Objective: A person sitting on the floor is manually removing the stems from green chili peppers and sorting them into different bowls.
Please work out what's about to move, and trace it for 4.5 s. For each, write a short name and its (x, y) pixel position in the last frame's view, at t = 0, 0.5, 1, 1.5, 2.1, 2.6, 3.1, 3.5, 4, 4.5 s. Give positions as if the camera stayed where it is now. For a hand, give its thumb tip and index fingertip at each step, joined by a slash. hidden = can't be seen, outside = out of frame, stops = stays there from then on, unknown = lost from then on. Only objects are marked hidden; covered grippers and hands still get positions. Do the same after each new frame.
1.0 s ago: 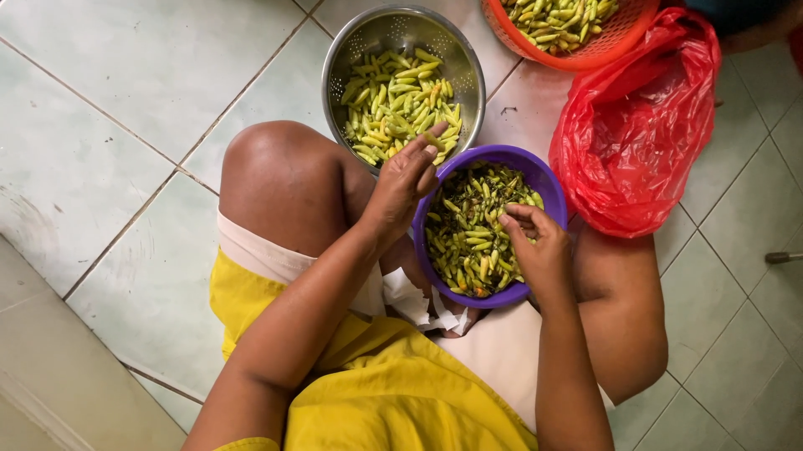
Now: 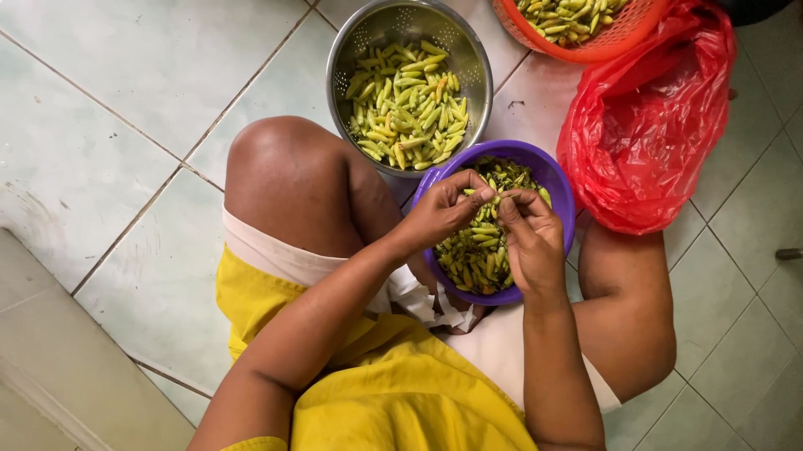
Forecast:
green chili pepper: (494, 197) (466, 156) hidden hidden hidden hidden hidden hidden hidden hidden
green chili pepper: hidden hidden (469, 205) (500, 204) (501, 204) (459, 166) hidden hidden hidden hidden
green chili pepper: hidden hidden hidden hidden hidden hidden hidden (509, 220) (504, 203) (496, 225)
left hand: (487, 194)/(490, 198) (461, 155)/(471, 152) (432, 136)/(444, 113) (491, 196)/(504, 194) (495, 198)/(508, 212) (459, 167)/(488, 160) (427, 151)/(425, 108) (496, 216)/(506, 199) (495, 208)/(492, 209) (492, 204)/(501, 226)
right hand: (505, 202)/(503, 198) (489, 201)/(488, 192) (476, 216)/(479, 205) (509, 215)/(501, 216) (509, 220)/(502, 223) (488, 225)/(491, 218) (502, 238)/(502, 230) (526, 224)/(526, 218) (521, 212)/(518, 211) (507, 224)/(506, 221)

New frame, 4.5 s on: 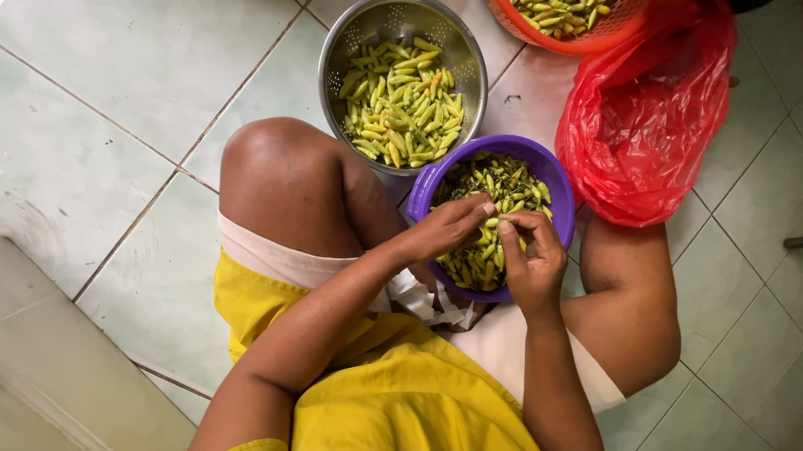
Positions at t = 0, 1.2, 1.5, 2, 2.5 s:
green chili pepper: (492, 222) (462, 178) hidden hidden hidden
left hand: (488, 201)/(497, 223) (455, 165)/(468, 185) (419, 148)/(443, 163) (424, 144)/(442, 145) (478, 184)/(500, 177)
right hand: (502, 221)/(502, 218) (495, 213)/(495, 202) (479, 219)/(472, 208) (473, 240)/(471, 227) (526, 217)/(530, 212)

